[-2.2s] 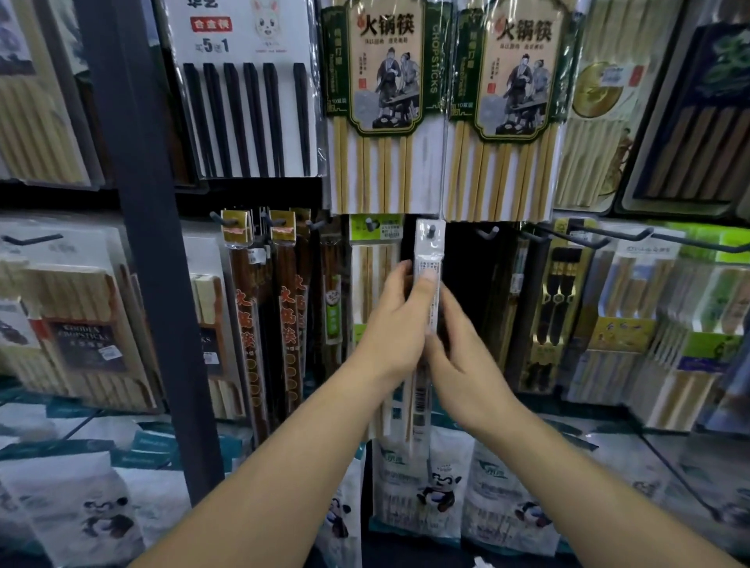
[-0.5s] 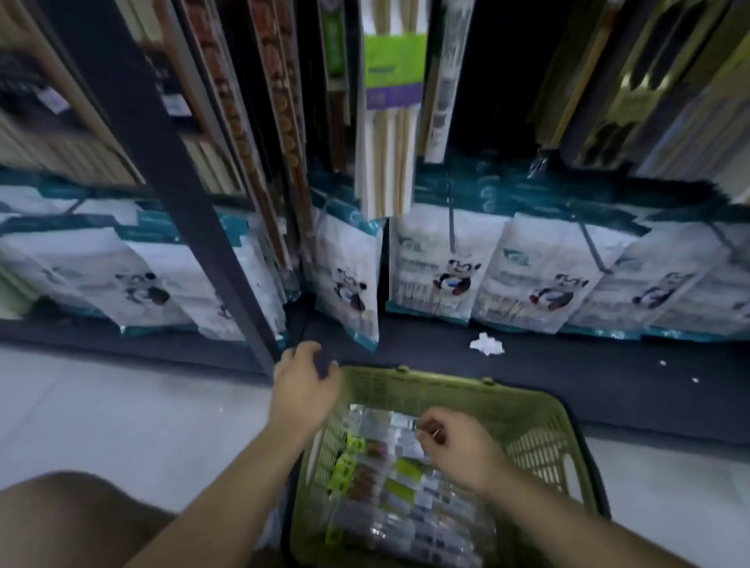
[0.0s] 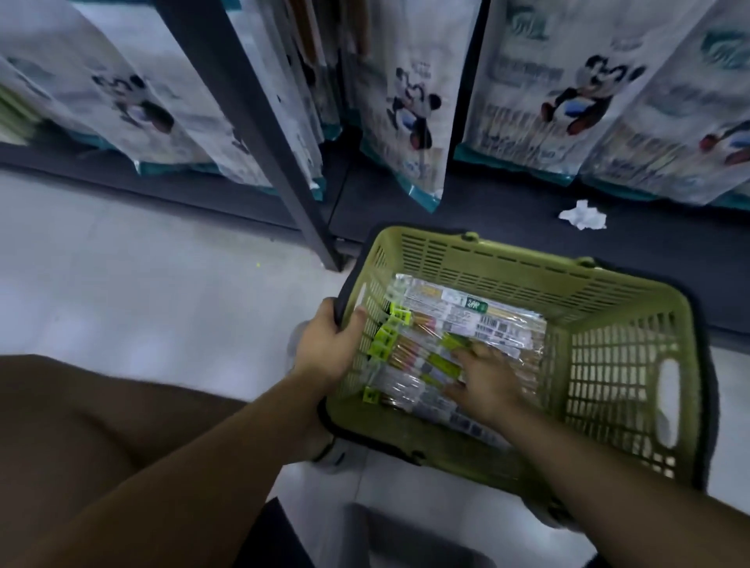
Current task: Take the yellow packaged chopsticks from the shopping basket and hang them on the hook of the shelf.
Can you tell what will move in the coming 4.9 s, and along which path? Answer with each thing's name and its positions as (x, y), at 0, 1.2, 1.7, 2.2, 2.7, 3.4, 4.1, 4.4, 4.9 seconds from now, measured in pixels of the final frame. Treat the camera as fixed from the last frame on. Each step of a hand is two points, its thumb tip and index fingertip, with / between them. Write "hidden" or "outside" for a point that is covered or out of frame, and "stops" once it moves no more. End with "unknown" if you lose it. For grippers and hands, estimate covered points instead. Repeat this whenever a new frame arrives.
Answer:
yellow-tagged chopstick pack: hidden (355, 315) (335, 328) (337, 324) (358, 332) (346, 355) (348, 355) hidden hidden
yellow-tagged chopstick pack: hidden (369, 307) (350, 317) (352, 317) (369, 332) (356, 319) (357, 318) hidden hidden
left hand: (361, 304)/(353, 317) (351, 260)/(363, 273) (359, 263)/(359, 280) (362, 265)/(360, 280) (394, 267)/(392, 277) (382, 265)/(357, 276) (384, 265)/(363, 274) (392, 272)/(383, 280) (386, 271)/(383, 273)
right hand: (442, 385)/(451, 350) (411, 346)/(409, 344) (437, 409)/(443, 373) (442, 397)/(441, 366) (404, 336)/(408, 329) (454, 325)/(468, 294) (472, 319)/(479, 318) (427, 323)/(429, 326) (394, 311)/(396, 322)

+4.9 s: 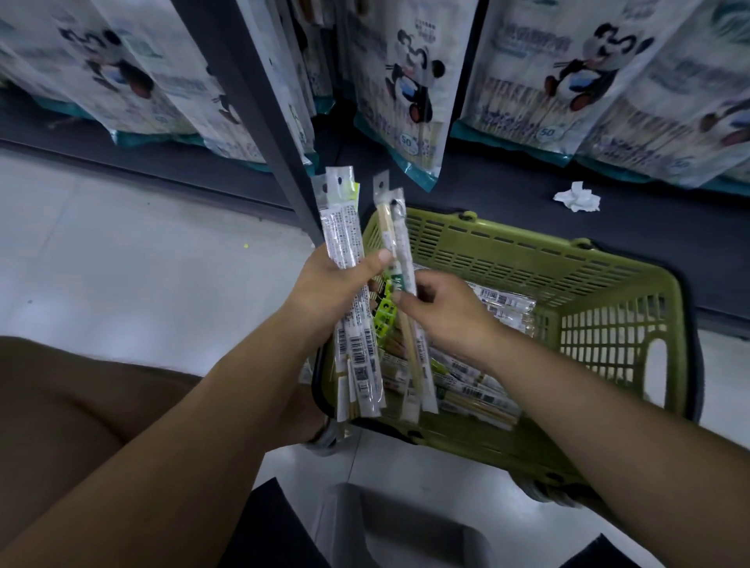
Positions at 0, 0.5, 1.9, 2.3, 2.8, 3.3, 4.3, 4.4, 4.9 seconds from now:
white chopstick pack with green label: hidden hidden hidden hidden hidden (427, 282) (670, 65) outside hidden
white chopstick pack: hidden hidden hidden hidden hidden hidden (596, 65) outside hidden
left hand: (385, 251)/(381, 253) (362, 246)/(358, 249) (367, 255)/(358, 266) (366, 253)/(357, 262) (369, 252)/(360, 260) (397, 239)/(384, 240) outside outside unknown
right hand: (392, 292)/(394, 303) (405, 300)/(418, 312) (446, 322)/(446, 317) (459, 302)/(456, 278) (457, 300)/(459, 290) (434, 276)/(431, 279) (640, 11)/outside unknown

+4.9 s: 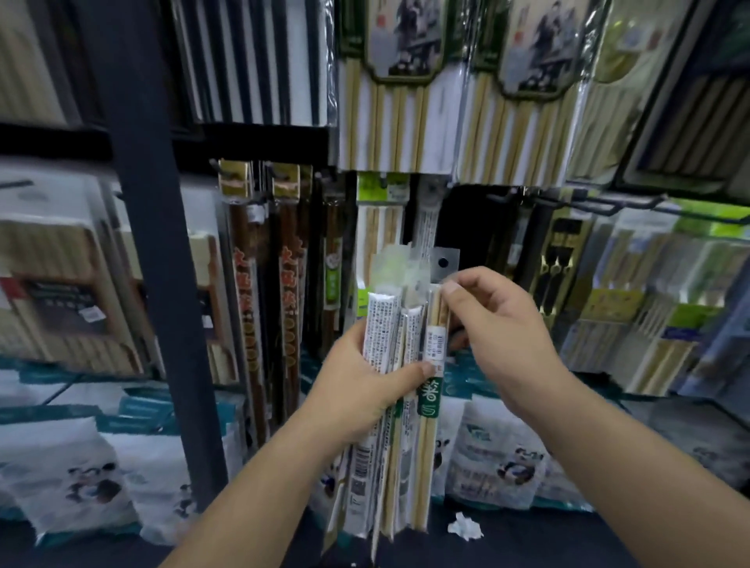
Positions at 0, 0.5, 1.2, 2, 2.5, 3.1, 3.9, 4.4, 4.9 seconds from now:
white chopstick pack with green label: (431, 386) (433, 315) (424, 287) (415, 293) (415, 293) (415, 293) hidden hidden hidden
white chopstick pack: (409, 404) (392, 389) (384, 392) (404, 396) (435, 327) (431, 312) (414, 250) hidden hidden
white chopstick pack: hidden hidden hidden hidden hidden hidden (388, 380) (427, 322) (429, 316)
left hand: (430, 370)/(404, 330) (412, 346)/(386, 317) (397, 349)/(379, 323) (403, 347)/(382, 313) (394, 341)/(377, 321) (394, 339)/(378, 313) (394, 345)/(383, 320) (388, 345)/(380, 326) (391, 349)/(382, 327)
right hand: (445, 281)/(435, 295) (451, 200)/(442, 229) (444, 207)/(438, 237) (382, 315)/(392, 306) (453, 205)/(439, 240) (443, 206)/(447, 252) (392, 271)/(392, 286) (449, 213)/(439, 233) (448, 203)/(440, 236)

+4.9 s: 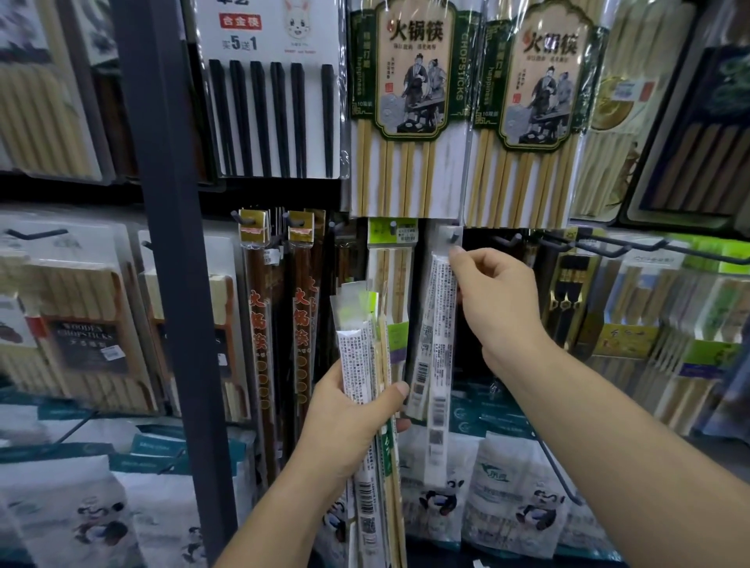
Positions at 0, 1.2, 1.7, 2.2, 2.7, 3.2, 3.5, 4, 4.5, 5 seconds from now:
white chopstick pack: hidden (441, 363) (442, 353) (429, 335) (429, 335) (429, 335) (429, 335) hidden hidden hidden
white chopstick pack with green label: hidden (391, 439) (391, 440) (393, 441) (404, 432) (457, 367) (450, 362) (429, 333) stops
white chopstick pack: hidden hidden hidden hidden hidden hidden hidden (390, 428) (403, 432) (450, 373)
left hand: (403, 388)/(394, 366) (401, 379)/(393, 367) (404, 383)/(395, 368) (408, 384)/(404, 368) (410, 368)/(403, 350) (399, 376)/(399, 370) (398, 376)/(396, 373) (401, 375)/(392, 373) (415, 375)/(409, 363) (405, 371)/(397, 380)
right hand: (456, 245)/(449, 276) (459, 248)/(448, 277) (456, 243)/(459, 288) (413, 298)/(421, 320) (398, 321)/(406, 330) (462, 242)/(453, 261) (459, 241)/(452, 266) (458, 268)/(455, 290) (385, 327)/(399, 333) (465, 245)/(452, 278)

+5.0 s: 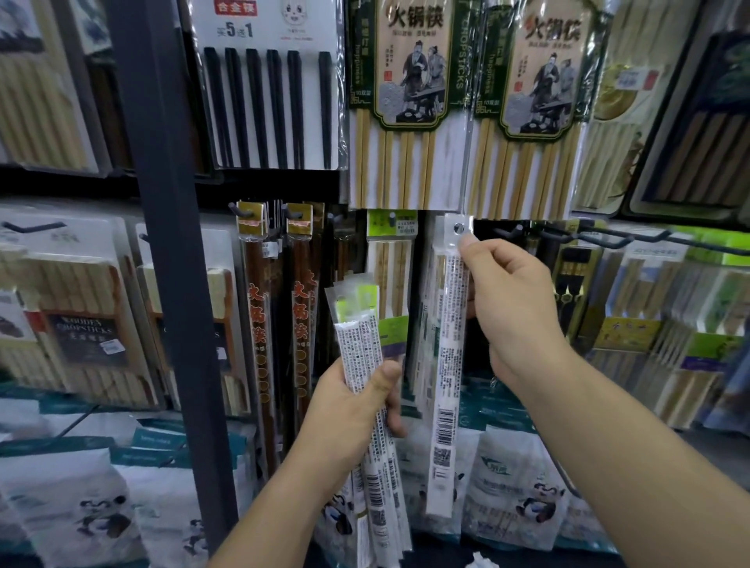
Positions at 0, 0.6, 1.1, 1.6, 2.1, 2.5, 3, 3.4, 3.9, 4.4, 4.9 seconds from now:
white chopstick pack: (449, 365) (442, 360) (429, 318) (429, 318) (429, 318) hidden hidden hidden hidden hidden hidden
white chopstick pack: hidden (374, 427) (374, 425) (373, 429) (447, 369) (441, 374) (440, 283) (440, 283) (440, 283) hidden hidden
white chopstick pack: hidden hidden hidden hidden (364, 428) (367, 425) (367, 428) (377, 426) (382, 426) (450, 370) (443, 356)
white chopstick pack: hidden hidden hidden hidden hidden hidden hidden hidden (375, 408) (371, 426) (371, 421)
left hand: (404, 363)/(396, 373) (372, 337)/(395, 376) (378, 345)/(395, 372) (382, 346)/(399, 358) (376, 348)/(383, 377) (378, 348)/(383, 375) (381, 348)/(383, 377) (395, 349)/(397, 367) (380, 345)/(406, 342) (377, 347)/(387, 370) (380, 347)/(388, 373)
right hand: (464, 237)/(451, 271) (455, 236)/(451, 274) (448, 272)/(453, 291) (386, 328)/(388, 344) (463, 241)/(448, 271) (457, 234)/(460, 276) (457, 246)/(462, 281) (402, 318)/(402, 333) (414, 311)/(407, 328) (459, 237)/(444, 261) (455, 245)/(445, 271)

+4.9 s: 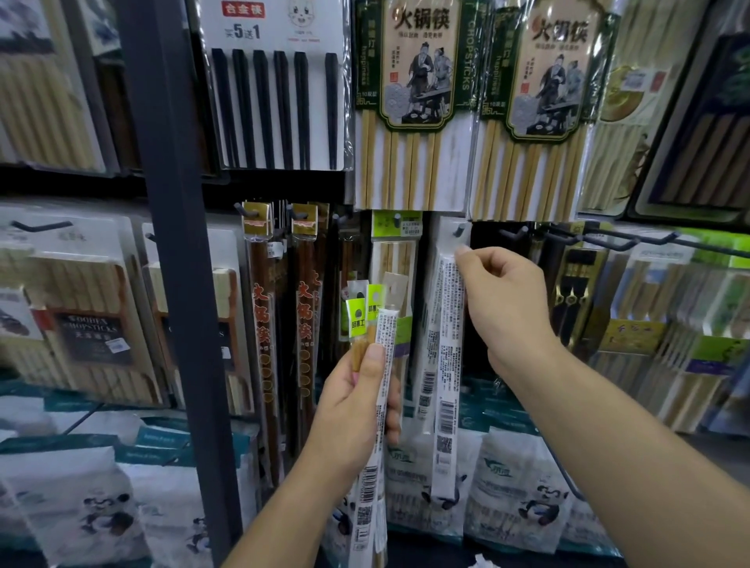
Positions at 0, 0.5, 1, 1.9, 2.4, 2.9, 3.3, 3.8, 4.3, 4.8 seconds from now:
white chopstick pack: (448, 357) (434, 324) hidden hidden hidden hidden hidden hidden hidden hidden
white chopstick pack: (375, 422) (379, 424) (426, 370) (438, 345) (442, 320) hidden hidden hidden hidden hidden
white chopstick pack with green label: hidden hidden hidden hidden (394, 414) (432, 370) (443, 365) (450, 298) stops
yellow-tagged chopstick pack: (375, 416) (380, 418) (380, 423) (376, 422) (380, 426) (373, 422) (374, 422) (385, 426) (450, 396) (509, 365)
yellow-tagged chopstick pack: (364, 424) (368, 424) (366, 429) (366, 428) (369, 426) (362, 427) (363, 428) (373, 431) (424, 424) (439, 433)
left hand: (385, 348)/(393, 373) (391, 349)/(397, 373) (382, 349)/(393, 377) (401, 358)/(385, 362) (395, 346)/(412, 347) (385, 353)/(402, 366) (389, 354)/(396, 366) (390, 350)/(405, 370) (440, 355)/(466, 358) (452, 357)/(469, 342)
right hand: (460, 246)/(450, 272) (434, 286)/(433, 306) (456, 257)/(450, 272) (464, 243)/(457, 271) (412, 311)/(404, 319) (455, 256)/(443, 279) (469, 240)/(462, 272) (466, 277)/(459, 297) (479, 285)/(468, 303) (524, 244)/(513, 272)

